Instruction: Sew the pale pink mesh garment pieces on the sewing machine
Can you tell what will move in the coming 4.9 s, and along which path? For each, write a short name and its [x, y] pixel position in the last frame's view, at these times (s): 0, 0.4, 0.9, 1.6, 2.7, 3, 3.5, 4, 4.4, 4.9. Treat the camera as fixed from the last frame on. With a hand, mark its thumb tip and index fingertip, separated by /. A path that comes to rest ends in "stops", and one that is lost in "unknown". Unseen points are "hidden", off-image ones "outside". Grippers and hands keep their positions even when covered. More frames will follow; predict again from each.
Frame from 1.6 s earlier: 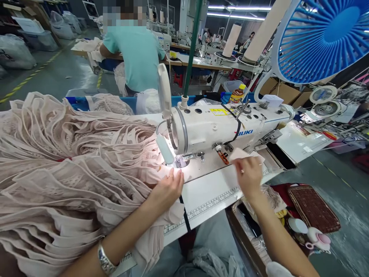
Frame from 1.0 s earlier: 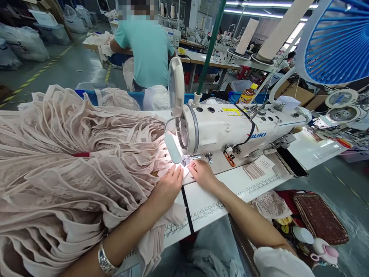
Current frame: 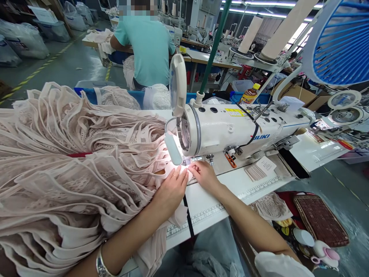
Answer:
small pale pink fabric patch: [189, 175] [186, 175] [191, 172] [190, 170] [189, 170] stops
left hand: [179, 183]/[187, 174] [179, 178]/[183, 175] [183, 182]/[189, 171] [182, 179]/[188, 169] [179, 175]/[183, 172] [174, 172]/[180, 170] [177, 175]/[187, 173] [181, 175]/[182, 179] [176, 177]/[183, 175] [173, 177]/[185, 171]
right hand: [190, 167]/[190, 171] [188, 174]/[186, 172] [198, 170]/[185, 166] [198, 169]/[184, 164] [197, 169]/[186, 165] [199, 171]/[185, 169] [199, 169]/[188, 170] [198, 171]/[188, 175] [196, 173]/[187, 178] [196, 172]/[186, 174]

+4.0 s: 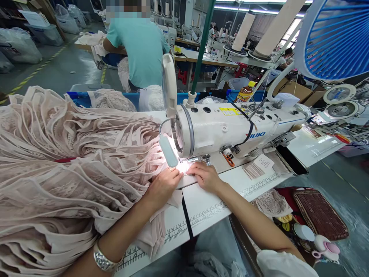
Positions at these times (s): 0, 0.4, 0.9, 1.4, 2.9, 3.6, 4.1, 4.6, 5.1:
pale pink mesh garment: [148, 169] [148, 169] [148, 169] [147, 168] [147, 158] [148, 158] [147, 159] [145, 160] [144, 162]
left hand: [179, 176]/[180, 180] [173, 179]/[181, 176] [171, 178]/[183, 172] [176, 173]/[180, 169] [179, 170]/[180, 161] [178, 171]/[177, 162] [178, 170]/[177, 163] [178, 169]/[174, 166] [168, 192]/[165, 193]
right hand: [196, 171]/[186, 175] [194, 174]/[185, 179] [194, 173]/[184, 175] [195, 171]/[182, 169] [197, 170]/[184, 165] [196, 170]/[183, 164] [193, 169]/[182, 165] [191, 168]/[186, 169] [175, 194]/[176, 183]

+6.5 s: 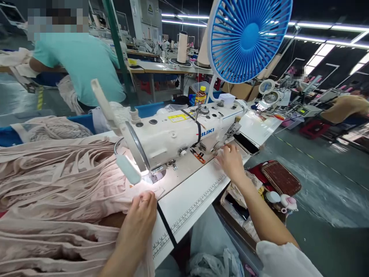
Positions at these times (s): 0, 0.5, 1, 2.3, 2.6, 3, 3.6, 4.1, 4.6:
small pale pink fabric patch: [221, 156] [205, 163] [164, 185] [164, 184] [160, 187] [163, 182] stops
left hand: [146, 208]/[151, 197] [147, 200]/[159, 186] [149, 200]/[156, 185] [157, 199]/[163, 185] [152, 195]/[157, 188] [157, 196]/[161, 183] [155, 195]/[161, 182] [155, 194]/[160, 182] [152, 194]/[158, 181]
right hand: [216, 156]/[217, 153] [210, 154]/[207, 154] [168, 183]/[167, 180] [164, 179]/[161, 182] [166, 184]/[158, 182] [170, 178]/[157, 178] [170, 179]/[158, 179] [165, 179]/[158, 179] [164, 178]/[157, 180]

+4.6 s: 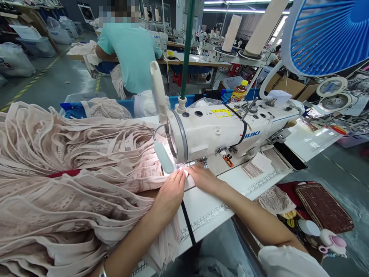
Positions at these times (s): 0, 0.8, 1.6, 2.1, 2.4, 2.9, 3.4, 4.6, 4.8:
pale pink mesh garment: [148, 183] [141, 182] [142, 181] [142, 181] [142, 181] [143, 181] [142, 182] [142, 175] [142, 175]
left hand: [177, 184]/[184, 173] [171, 177]/[174, 181] [172, 180]/[179, 175] [178, 180]/[179, 184] [179, 180]/[180, 183] [170, 184]/[180, 177] [165, 185]/[179, 176] [173, 175]/[175, 175] [173, 175]/[176, 175]
right hand: [189, 172]/[181, 172] [194, 174]/[184, 174] [197, 171]/[186, 172] [196, 172]/[187, 177] [195, 173]/[186, 177] [193, 177]/[184, 181] [193, 176]/[182, 179] [192, 173]/[183, 170] [194, 173]/[187, 171]

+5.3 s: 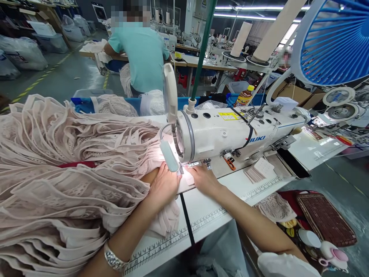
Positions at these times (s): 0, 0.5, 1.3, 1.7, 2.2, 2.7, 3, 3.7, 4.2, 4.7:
small pale pink fabric patch: hidden hidden hidden hidden hidden hidden hidden [253, 166] [256, 171] [190, 178]
pale pink mesh garment: hidden hidden hidden hidden hidden [137, 195] [150, 194] [150, 185] [145, 184] [145, 181]
left hand: [178, 174]/[179, 170] [178, 174]/[179, 165] [178, 174]/[176, 164] [178, 174]/[176, 166] [175, 173]/[169, 169] [161, 224]/[165, 217] [167, 232]/[164, 234] [172, 198]/[178, 192] [170, 193]/[181, 183] [175, 187]/[180, 181]
right hand: [197, 175]/[186, 170] [196, 174]/[184, 169] [194, 173]/[184, 169] [191, 173]/[185, 169] [191, 170]/[190, 171] [167, 224]/[169, 209] [188, 212]/[194, 207] [243, 167]/[244, 166] [261, 160]/[259, 163] [195, 177]/[198, 181]

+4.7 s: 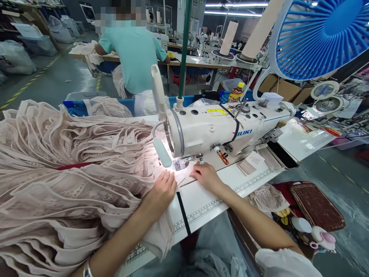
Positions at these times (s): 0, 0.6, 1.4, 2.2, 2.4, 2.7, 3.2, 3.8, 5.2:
small pale pink fabric patch: [186, 174] [182, 175] [185, 176] [187, 175] [187, 174] [186, 174] [186, 175] [185, 174] [180, 168]
pale pink mesh garment: [141, 179] [143, 180] [147, 181] [147, 181] [147, 181] [146, 181] [146, 180] [146, 180] [140, 172]
left hand: [171, 183]/[175, 177] [171, 183]/[177, 173] [176, 185]/[184, 175] [178, 182]/[184, 173] [177, 182]/[184, 171] [177, 180]/[183, 170] stops
right hand: [190, 173]/[193, 177] [185, 169]/[187, 172] [185, 168]/[185, 171] [189, 170]/[180, 167] [191, 169]/[179, 168] [193, 169]/[179, 168] [192, 169]/[179, 166] [191, 169]/[179, 166] [193, 169]/[183, 169]

